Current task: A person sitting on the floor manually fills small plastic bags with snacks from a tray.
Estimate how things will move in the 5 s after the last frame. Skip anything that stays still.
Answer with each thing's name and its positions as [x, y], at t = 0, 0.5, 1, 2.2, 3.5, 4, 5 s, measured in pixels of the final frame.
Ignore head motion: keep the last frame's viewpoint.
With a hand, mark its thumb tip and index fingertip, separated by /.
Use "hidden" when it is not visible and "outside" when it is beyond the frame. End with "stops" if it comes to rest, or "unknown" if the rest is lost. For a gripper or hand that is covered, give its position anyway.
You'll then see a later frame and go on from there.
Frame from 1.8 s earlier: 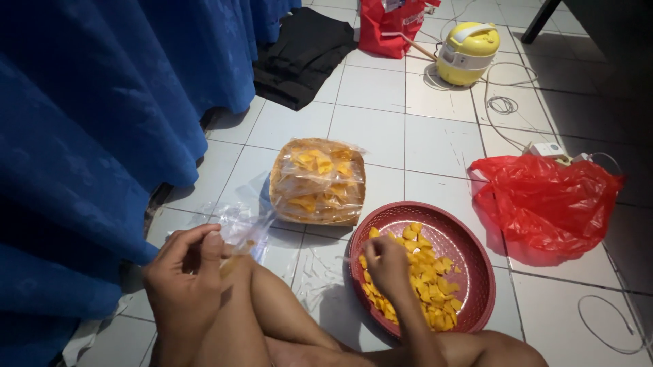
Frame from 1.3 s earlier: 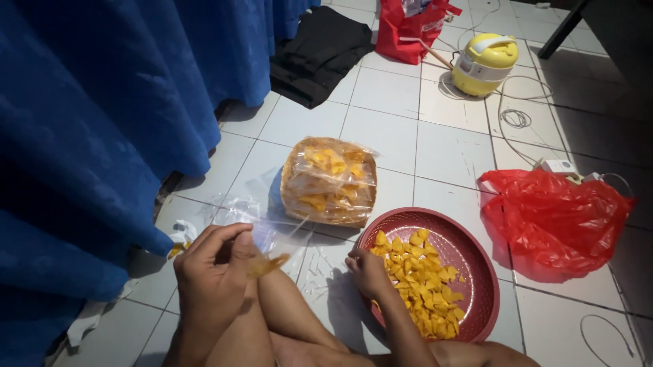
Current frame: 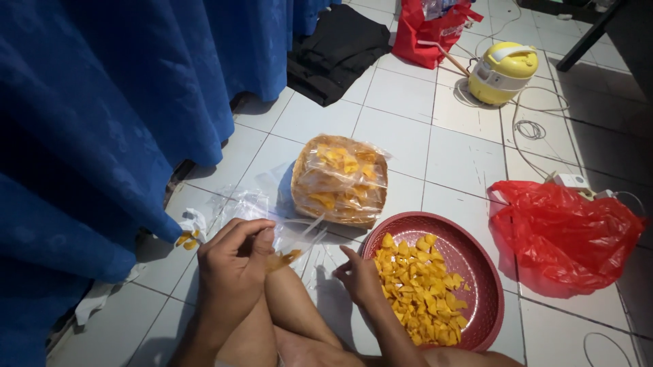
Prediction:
small clear plastic bag of snacks: [293, 245] [295, 246] [297, 248] [292, 249] [289, 250] [283, 249] [314, 257]
left hand: [269, 231]/[273, 226] [270, 232]/[275, 227] [274, 232]/[279, 228] [271, 232]/[276, 228] [266, 233]/[270, 229] [260, 234]/[265, 229] [287, 249]/[291, 250]
right hand: [337, 270]/[341, 248] [341, 261]/[353, 242] [338, 262]/[342, 244] [344, 267]/[344, 247] [348, 285]/[341, 265] [349, 289]/[344, 270] [340, 271]/[343, 242]

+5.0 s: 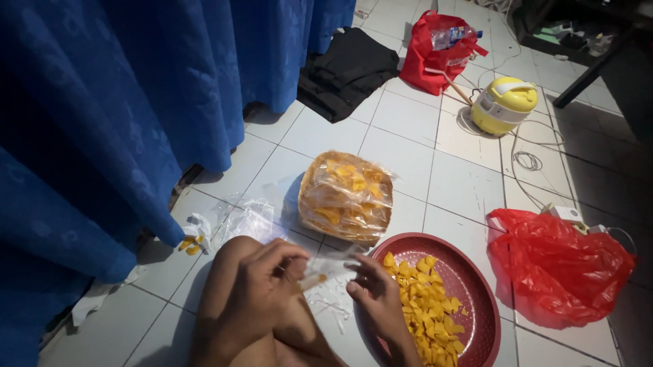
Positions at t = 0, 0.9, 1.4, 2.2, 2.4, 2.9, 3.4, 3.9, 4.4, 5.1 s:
small clear plastic bag of snacks: [324, 270] [351, 301] [377, 309] [380, 309] [371, 318] [365, 320] [353, 241] [348, 189] stops
left hand: [304, 262]/[308, 262] [333, 257]/[338, 250] [339, 275]/[347, 283] [365, 308]/[365, 262] [365, 306]/[368, 305] [361, 304]/[359, 306] [367, 225]/[361, 233] [340, 195]/[346, 186] [274, 233]/[256, 214] [256, 217]/[260, 211]
right hand: [347, 286]/[350, 257] [404, 285]/[405, 272] [432, 303]/[434, 302] [403, 304]/[427, 294] [385, 324]/[410, 274] [374, 314]/[383, 280] [435, 289]/[437, 274] [447, 286]/[458, 270] [437, 281]/[446, 274] [448, 286]/[448, 281]

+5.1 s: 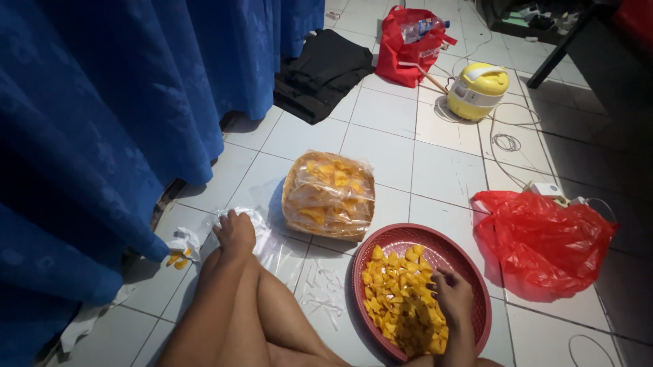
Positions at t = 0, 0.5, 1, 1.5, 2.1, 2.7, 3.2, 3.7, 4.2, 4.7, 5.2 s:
small clear plastic bag: hidden [285, 251] [334, 296] [346, 304] [351, 296] [344, 294] [351, 293] [348, 294] [344, 292] stops
left hand: [243, 227]/[247, 220] [281, 244]/[279, 244] [336, 288]/[334, 291] [358, 313]/[352, 299] [361, 327]/[352, 284] [342, 315]/[340, 258] [342, 288]/[344, 281] [344, 282]/[343, 280] [343, 280]/[343, 281] [342, 275]/[345, 280] [340, 279]/[340, 275]
right hand: [435, 274]/[436, 269] [405, 272]/[409, 260] [360, 307]/[363, 285] [360, 298]/[368, 288] [363, 298]/[363, 287] [355, 304]/[358, 286] [355, 297]/[363, 278] [366, 287]/[375, 296] [364, 289]/[356, 289] [366, 284]/[356, 285] [363, 293]/[356, 278]

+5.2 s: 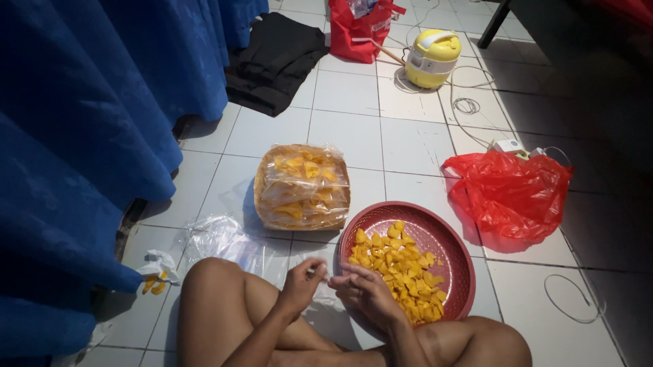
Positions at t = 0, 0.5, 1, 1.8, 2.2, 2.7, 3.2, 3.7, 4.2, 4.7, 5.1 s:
small clear plastic bag: [329, 282] [337, 284] [337, 282] [340, 291] [342, 294] [342, 289] stops
yellow snack piece: hidden hidden hidden hidden hidden hidden hidden [399, 271] [366, 274] [331, 291] [334, 291]
left hand: [325, 269]/[324, 265] [339, 308]/[350, 266] [336, 292]/[333, 257] [345, 296]/[332, 264] [347, 299]/[333, 267] [346, 295]/[332, 264] stops
right hand: [349, 280]/[340, 265] [348, 283]/[335, 267] [359, 284]/[348, 266] [403, 291]/[409, 294] [368, 286]/[384, 290] [385, 305]/[388, 293] [401, 284]/[409, 280] [395, 269]/[392, 272] [366, 279]/[363, 273] [416, 246]/[415, 240] [413, 273]/[425, 265]

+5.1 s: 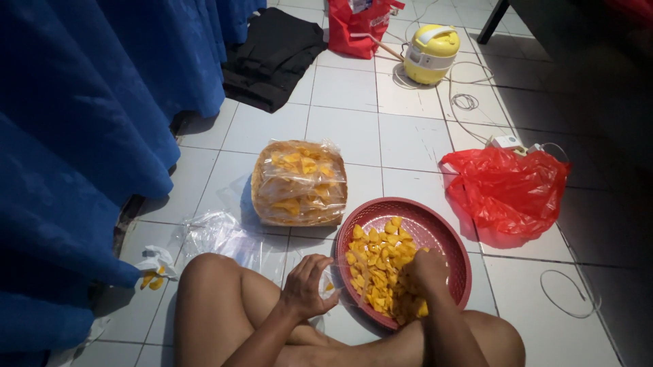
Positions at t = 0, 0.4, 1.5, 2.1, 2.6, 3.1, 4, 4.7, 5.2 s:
small clear plastic bag: [338, 282] [339, 283] [334, 283] [332, 283] [330, 275] [322, 290] [335, 262] stops
yellow snack piece: hidden hidden [415, 255] [366, 271] [333, 272] [324, 290] [338, 260] stops
left hand: [339, 289]/[331, 260] [339, 288]/[332, 261] [335, 287]/[330, 259] [336, 289]/[331, 255] [336, 281]/[326, 252] [324, 290]/[318, 272] [342, 269]/[327, 245] stops
right hand: [410, 269]/[422, 262] [407, 266]/[409, 266] [412, 254]/[412, 254] [371, 272]/[367, 273] [413, 250]/[409, 260] [401, 292]/[394, 297] [414, 257]/[410, 262] stops

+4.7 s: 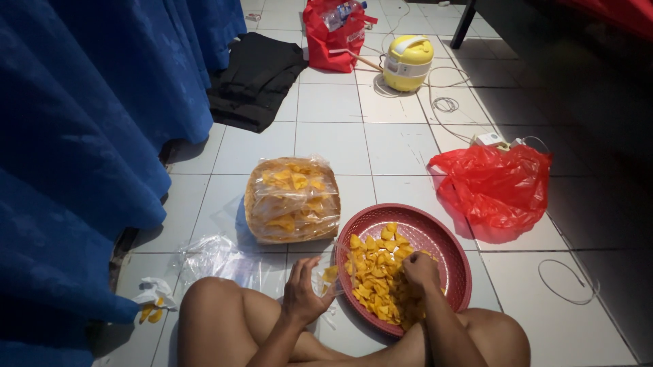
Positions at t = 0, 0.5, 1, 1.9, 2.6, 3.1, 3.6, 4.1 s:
right hand: [409, 262]/[404, 266] [409, 263]/[404, 266] [409, 262]/[404, 265] [406, 257]/[405, 260] [396, 259]/[401, 264] [397, 267]/[396, 269] [407, 252]/[404, 261] [376, 257]/[375, 265]

